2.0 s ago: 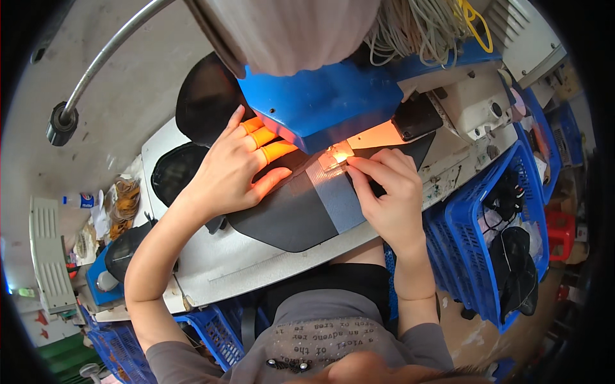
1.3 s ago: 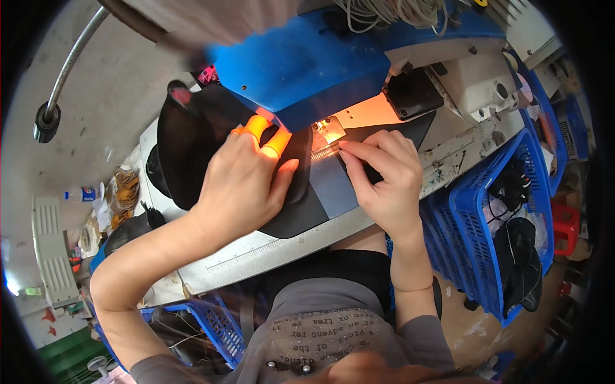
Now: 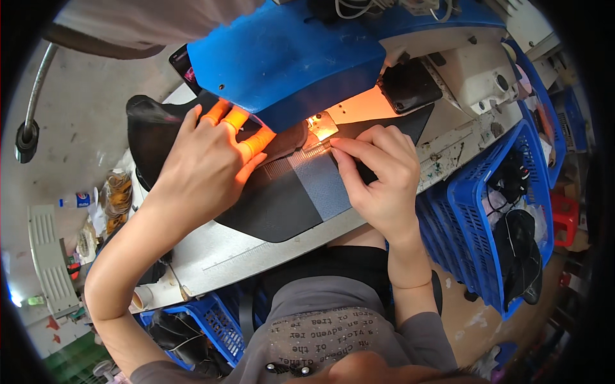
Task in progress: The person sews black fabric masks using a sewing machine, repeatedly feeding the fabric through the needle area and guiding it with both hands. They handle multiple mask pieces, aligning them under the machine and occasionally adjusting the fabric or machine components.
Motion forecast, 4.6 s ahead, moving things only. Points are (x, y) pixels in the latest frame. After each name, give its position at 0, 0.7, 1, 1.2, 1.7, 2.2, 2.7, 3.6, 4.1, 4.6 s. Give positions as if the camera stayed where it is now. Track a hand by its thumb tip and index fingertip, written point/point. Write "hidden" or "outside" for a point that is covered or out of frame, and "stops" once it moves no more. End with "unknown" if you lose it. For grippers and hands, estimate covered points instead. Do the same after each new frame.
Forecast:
black fabric piece: (197, 139) (196, 187) (203, 197) (195, 192) (206, 211) (136, 214) (110, 236) (128, 248) stops
black fabric piece: (155, 165) (155, 165) (155, 165) (155, 165) (155, 165) (155, 165) (155, 165) (182, 170) (189, 153) (212, 154)
left hand: (258, 157)/(256, 133) (273, 160)/(265, 136) (277, 151)/(261, 142) (268, 148)/(248, 137) (283, 240)/(262, 191) (158, 223)/(148, 208) (132, 239)/(120, 224) (222, 195)/(219, 181) (250, 181)/(243, 165) (291, 183)/(290, 147)
right hand: (340, 153)/(339, 147) (340, 151)/(338, 144) (341, 152)/(339, 146) (342, 152)/(341, 146) (344, 146)/(344, 142) (348, 141)/(349, 137) (352, 138)/(352, 132) (349, 140)/(348, 135) (329, 162)/(329, 158) (319, 154)/(323, 139)

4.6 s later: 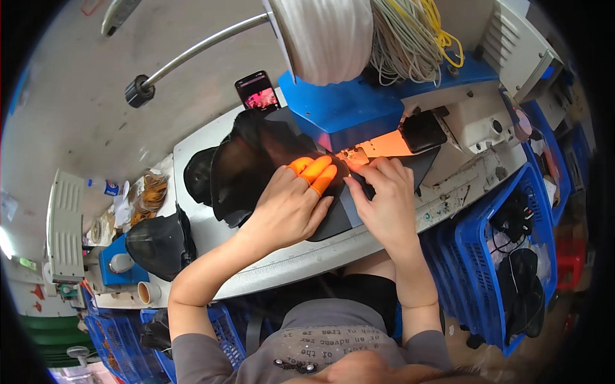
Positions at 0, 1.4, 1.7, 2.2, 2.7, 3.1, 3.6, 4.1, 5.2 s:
black fabric piece: (264, 168) (256, 181) (256, 185) (268, 177) (273, 191) (263, 175) (251, 162) (248, 184) (263, 215)
left hand: (326, 201)/(329, 172) (315, 185)/(318, 164) (323, 179)/(319, 160) (306, 180)/(313, 161) (311, 215)/(319, 175) (313, 199)/(316, 160) (312, 180)/(309, 149) (317, 174)/(297, 152) (324, 228)/(299, 190)
right hand: (350, 181)/(354, 169) (370, 189)/(369, 181) (365, 197)/(362, 187) (354, 199)/(347, 192) (363, 204)/(357, 195) (360, 197)/(353, 189) (371, 198)/(370, 192) (372, 195)/(371, 190) (373, 192)/(372, 188)

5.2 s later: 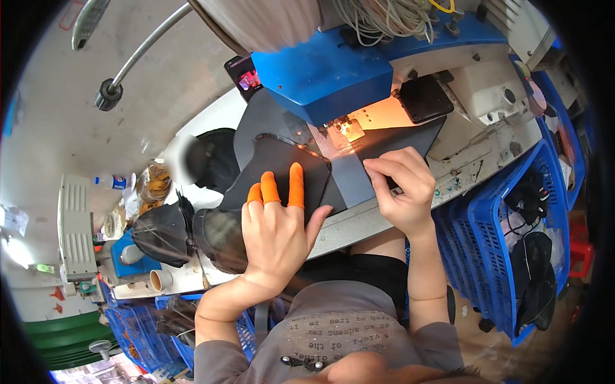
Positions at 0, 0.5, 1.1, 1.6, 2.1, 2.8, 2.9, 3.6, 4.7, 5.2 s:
left hand: (322, 208)/(293, 169) (319, 227)/(318, 190) (314, 226)/(328, 199) (319, 226)/(327, 202) (330, 218)/(331, 212) (331, 219)/(333, 214) (331, 218)/(333, 211) (333, 212)/(333, 203) (322, 226)/(326, 219) (256, 232)/(250, 217)
right hand: (373, 168)/(371, 164) (355, 202)/(350, 194) (352, 214)/(349, 204) (354, 215)/(349, 206) (354, 217)/(348, 206) (355, 209)/(351, 205) (355, 207)/(352, 202) (353, 210)/(351, 203) (352, 221)/(340, 205) (263, 234)/(261, 213)

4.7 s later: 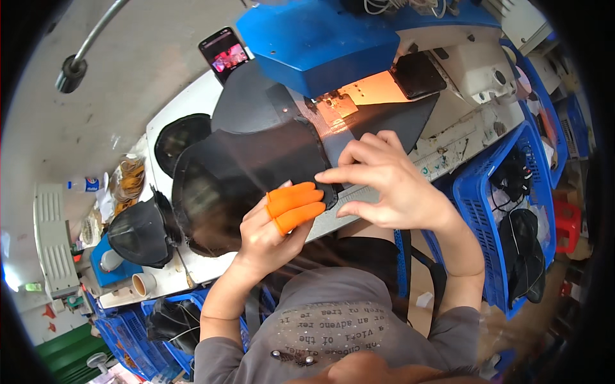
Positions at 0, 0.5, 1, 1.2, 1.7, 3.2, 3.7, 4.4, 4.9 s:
black fabric piece: (248, 182) (227, 187) (197, 212) (196, 215) (88, 230) (138, 224) stops
black fabric piece: (181, 139) (181, 139) (181, 139) (181, 139) (181, 139) (246, 137) (238, 132) (236, 122) (229, 152)
left hand: (312, 210)/(318, 202) (241, 223)/(234, 206) (200, 224)/(207, 221) (200, 224)/(207, 216) (114, 241)/(101, 232) (310, 178)/(322, 155) (306, 155)/(311, 122) (277, 140)/(291, 114) (292, 143)/(290, 117)
right hand: (345, 202)/(332, 186) (252, 224)/(249, 201) (235, 200)/(221, 185) (233, 201)/(218, 185) (273, 173)/(269, 138) (336, 149)/(338, 144) (331, 124)/(334, 117) (350, 134)/(350, 128) (350, 136)/(348, 128)

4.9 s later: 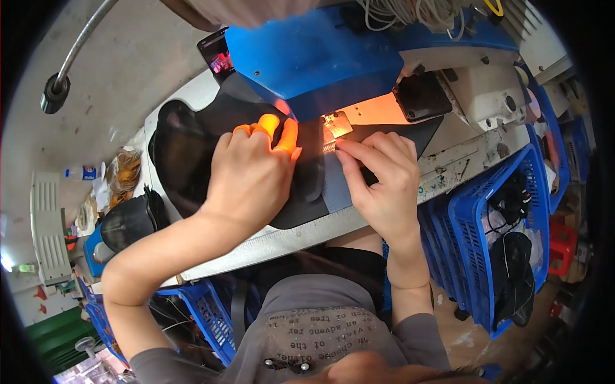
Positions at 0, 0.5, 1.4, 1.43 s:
black fabric piece: (223, 158) (240, 146) (242, 134) (243, 133)
left hand: (285, 157)/(285, 130) (294, 136)/(291, 126) (279, 173)/(297, 139) (278, 170)/(297, 138)
right hand: (344, 157)/(343, 148) (335, 165)/(323, 156) (342, 165)/(331, 158) (342, 166)/(332, 159)

